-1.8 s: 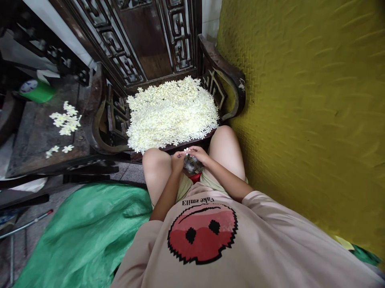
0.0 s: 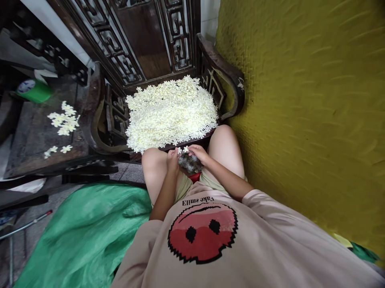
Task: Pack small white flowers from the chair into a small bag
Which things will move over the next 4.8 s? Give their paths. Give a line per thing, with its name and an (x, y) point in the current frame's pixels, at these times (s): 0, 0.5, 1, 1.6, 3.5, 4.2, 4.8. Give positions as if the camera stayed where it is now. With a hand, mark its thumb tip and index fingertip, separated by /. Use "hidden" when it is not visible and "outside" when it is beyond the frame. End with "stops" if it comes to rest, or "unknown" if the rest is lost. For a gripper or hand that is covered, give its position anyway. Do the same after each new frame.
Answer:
small white flower cluster: (185, 150) (185, 150) (185, 151) (186, 151) (184, 135) (190, 104) hidden
left hand: (176, 146)/(176, 152) (184, 151)/(184, 151) (184, 151)/(184, 152) (185, 151)/(186, 151) (179, 152)/(178, 150) (191, 158)/(192, 157) (193, 160)/(194, 160)
right hand: (188, 148)/(188, 150) (186, 150)/(187, 152) (187, 151)/(186, 152) (187, 151)/(186, 153) (181, 125)/(177, 128) (189, 103)/(187, 103) (190, 105)/(187, 100)

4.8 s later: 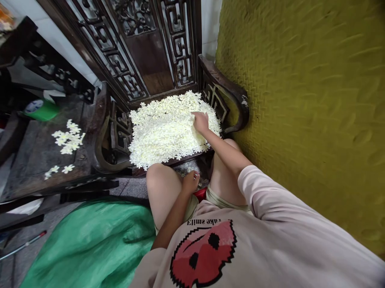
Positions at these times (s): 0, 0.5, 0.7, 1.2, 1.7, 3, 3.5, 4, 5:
small white flower cluster: hidden hidden hidden hidden hidden hidden hidden (213, 125) (191, 165)
left hand: (198, 175)/(199, 175) (198, 175)/(198, 176) (198, 177)/(197, 177) (198, 177)/(197, 177) (196, 178)/(195, 179) (196, 178)/(196, 179) (196, 179)/(196, 180) (197, 179)/(196, 180) (192, 169)/(192, 167)
right hand: (194, 119)/(190, 114) (210, 139)/(208, 139) (210, 143)/(207, 143) (201, 164)/(202, 164) unknown

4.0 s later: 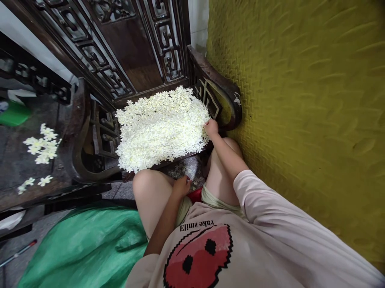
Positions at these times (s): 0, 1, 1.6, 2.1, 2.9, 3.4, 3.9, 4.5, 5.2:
small white flower cluster: (206, 123) (184, 168) stops
left hand: (191, 181)/(190, 181) (184, 173)/(184, 170) (184, 171)/(181, 167) (181, 169)/(180, 168) (182, 170)/(180, 166) (182, 170)/(182, 168) (182, 170)/(181, 173) stops
right hand: (205, 125)/(204, 125) (184, 171)/(184, 168) (183, 170)/(183, 168) stops

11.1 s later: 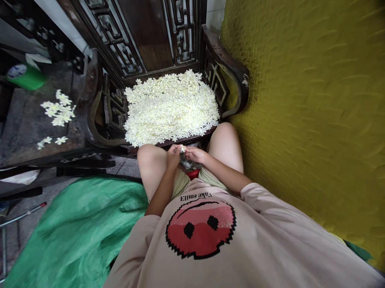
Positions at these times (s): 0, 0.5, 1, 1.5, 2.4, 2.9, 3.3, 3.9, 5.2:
left hand: (181, 146)/(181, 148) (182, 144)/(182, 149) (180, 145)/(181, 147) (180, 147)/(181, 148) (181, 148)/(181, 151) (172, 148)/(173, 150) (175, 147)/(176, 150) stops
right hand: (183, 149)/(185, 149) (183, 149)/(184, 149) (182, 148)/(184, 149) (183, 147)/(183, 149) (182, 147)/(183, 148) (190, 141)/(190, 143) (189, 144)/(191, 145) (190, 145)/(189, 144) (181, 149)/(181, 148)

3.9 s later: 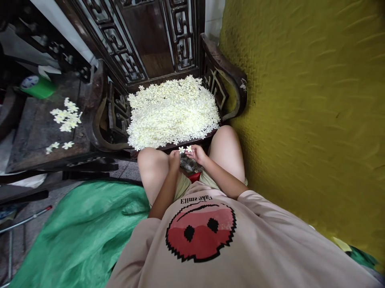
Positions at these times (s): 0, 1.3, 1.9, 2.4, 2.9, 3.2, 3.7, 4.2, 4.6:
right hand: (191, 148)/(190, 147) (182, 152)/(182, 151) (182, 152)/(182, 153) (181, 152)/(182, 153) (182, 151)/(182, 152) (183, 151)/(183, 153) (182, 151)/(182, 152) stops

